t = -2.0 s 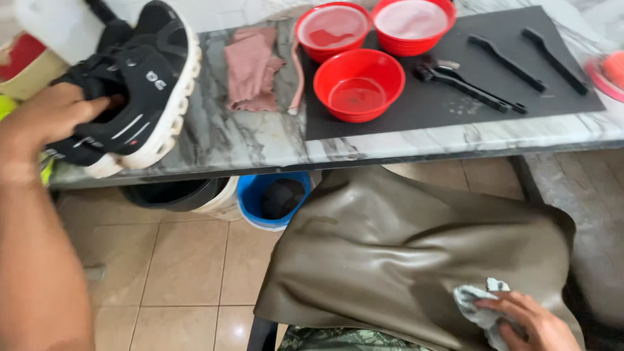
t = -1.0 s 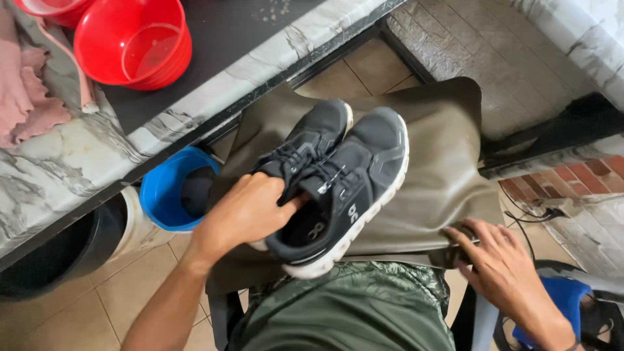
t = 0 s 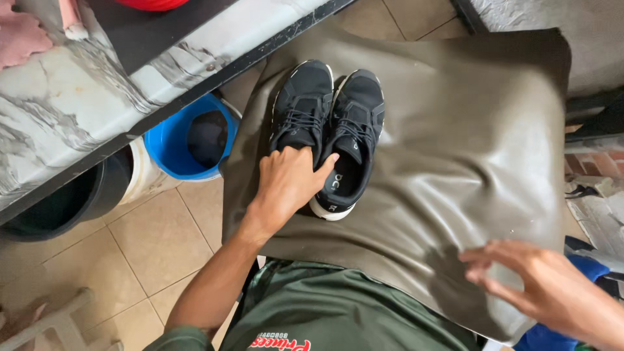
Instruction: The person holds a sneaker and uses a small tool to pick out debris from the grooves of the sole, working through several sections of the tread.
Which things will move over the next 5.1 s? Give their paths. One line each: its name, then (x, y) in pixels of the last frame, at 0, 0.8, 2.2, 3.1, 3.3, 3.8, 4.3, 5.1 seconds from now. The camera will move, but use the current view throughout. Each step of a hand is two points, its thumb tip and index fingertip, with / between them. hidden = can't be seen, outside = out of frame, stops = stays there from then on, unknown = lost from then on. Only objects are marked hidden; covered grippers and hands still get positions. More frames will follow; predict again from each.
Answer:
black sneaker with white sole (left foot): (300, 119) (300, 128) (306, 119) (340, 112) (345, 110) (363, 110) (449, 141) (513, 142)
black sneaker with white sole (right foot): (351, 142) (350, 142) (354, 140) (404, 151) (418, 156) (448, 161) (512, 203) (541, 202)
left hand: (334, 165)/(306, 179) (277, 140)/(286, 125) (340, 163)/(314, 176) (342, 194)/(321, 200) (343, 204)/(322, 202) (359, 206)/(331, 208) (413, 209)/(391, 212) (468, 184)/(458, 168)
right hand: (472, 291)/(464, 271) (378, 155)/(374, 150) (369, 171)/(374, 138) (482, 127)/(471, 127) (489, 124)/(475, 124) (605, 99)/(594, 98) (509, 209)/(513, 170) (542, 192)/(539, 191)

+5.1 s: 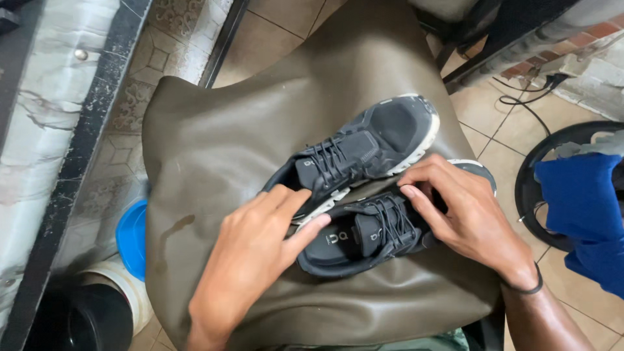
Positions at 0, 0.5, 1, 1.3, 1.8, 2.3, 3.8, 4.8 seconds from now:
black sneaker with white sole (left foot): (351, 156) (332, 140) (300, 130) (238, 134) (230, 178) (300, 217) (225, 247) (201, 238)
black sneaker with white sole (right foot): (390, 224) (377, 220) (370, 230) (370, 241) (324, 299) stops
left hand: (327, 228)/(312, 213) (337, 184)/(331, 160) (300, 174)/(273, 138) (191, 179)/(178, 156) (194, 260)/(144, 286) (238, 298)/(215, 291) (163, 349)/(215, 297) (237, 345)/(252, 316)
right hand: (406, 195)/(406, 192) (407, 194)/(406, 190) (404, 188)/(405, 183) (401, 200)/(395, 179) (385, 239)/(377, 184) (364, 265)/(339, 136) unknown

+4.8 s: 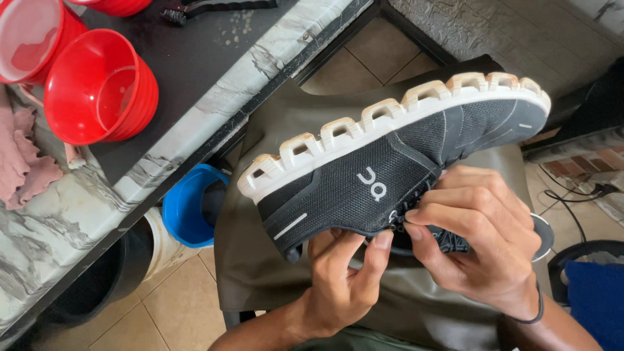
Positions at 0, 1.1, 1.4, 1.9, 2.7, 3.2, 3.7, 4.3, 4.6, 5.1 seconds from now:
black sneaker with white sole (left foot): (390, 161) (360, 163) (358, 164) (366, 165) (370, 167) (371, 164) (370, 170) stops
left hand: (384, 240)/(382, 235) (375, 236)/(372, 223) (372, 237)/(370, 224) (378, 238)/(376, 228) (379, 235)/(379, 226) (379, 236)/(380, 225) (380, 239)/(381, 229) (376, 241)/(379, 224) (375, 243)/(379, 230) (370, 248)/(374, 233)
right hand: (414, 227)/(416, 217) (410, 218)/(415, 211) (412, 219)/(417, 215) (403, 218)/(409, 212) (394, 220)/(400, 206) (387, 222)/(407, 213) (387, 229)/(402, 217) (388, 225)/(399, 216) (392, 227)/(396, 217) (390, 232)/(389, 224)

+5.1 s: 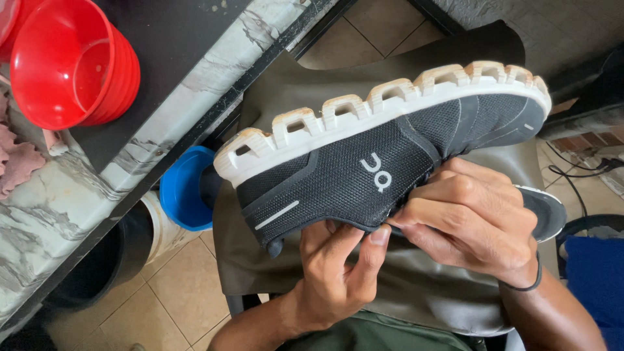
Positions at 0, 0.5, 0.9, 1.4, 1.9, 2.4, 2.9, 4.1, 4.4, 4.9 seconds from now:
black sneaker with white sole (left foot): (378, 156) (379, 159) (377, 158) (377, 157) (381, 157) (384, 158) (383, 159) (455, 169) stops
left hand: (378, 238)/(382, 221) (385, 240)/(388, 221) (384, 240)/(386, 219) (382, 240)/(386, 219) (379, 242)/(384, 221) (381, 245)/(386, 221) (383, 244)/(387, 230) (372, 222)/(369, 241) (368, 223)/(373, 236) (362, 220)/(363, 237)
right hand: (401, 222)/(399, 213) (394, 222)/(414, 208) (391, 220)/(409, 209) (390, 223)/(409, 211) (385, 228)/(408, 215) (392, 227)/(409, 214) (400, 227)/(404, 218) (422, 253)/(408, 250) (422, 271)/(405, 263) (421, 263)/(399, 252)

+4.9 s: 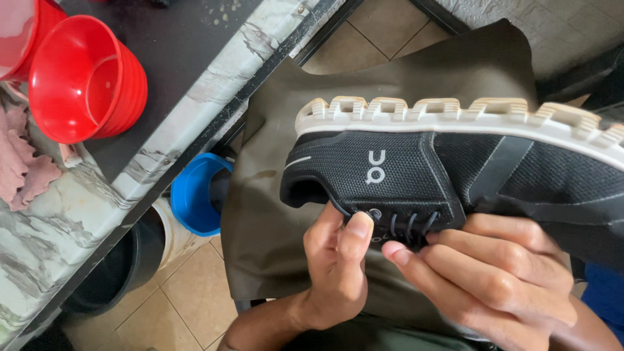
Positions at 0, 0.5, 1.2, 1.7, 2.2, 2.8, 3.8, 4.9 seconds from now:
black sneaker with white sole (left foot): (450, 174) (358, 139) (337, 174) (281, 191) (283, 189) (285, 189) stops
left hand: (361, 224)/(363, 241) (367, 224)/(378, 240) (320, 222)/(332, 212) (283, 224)/(279, 213) (285, 208)/(282, 209) (287, 210)/(281, 208) (284, 222)/(280, 219) (278, 216)/(271, 217)
right hand: (418, 267)/(396, 256) (394, 195)/(399, 184) (338, 197)/(339, 198) (299, 214)/(297, 209) (301, 210)/(301, 205) (301, 208)/(298, 206) (288, 221)/(293, 215) (291, 218)/(289, 217)

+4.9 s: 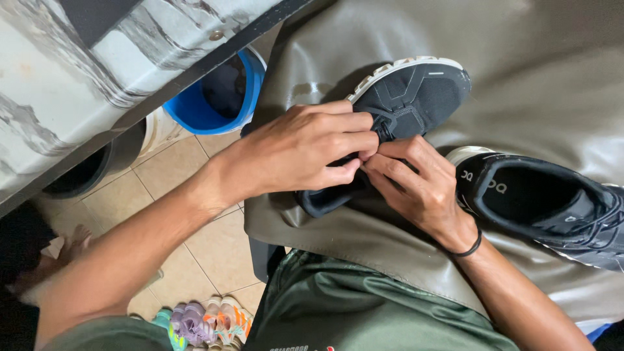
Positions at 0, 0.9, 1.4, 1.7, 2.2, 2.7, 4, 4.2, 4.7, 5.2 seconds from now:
left hand: (360, 163)/(353, 165) (359, 161)/(351, 165) (357, 165)/(352, 164) (363, 167)/(357, 166) (363, 164)/(358, 166) (363, 164)/(359, 166) (363, 161)/(358, 160) (362, 160)/(358, 159) (361, 160)/(360, 158) (359, 155)/(363, 152)
right hand: (368, 166)/(369, 166) (372, 164)/(370, 166) (363, 167)/(372, 166) (367, 166)/(371, 173) (363, 166)/(370, 172) (366, 164)/(373, 174) (361, 165)/(371, 162) (362, 165)/(371, 164) (363, 163)/(371, 165) (368, 159)/(375, 154)

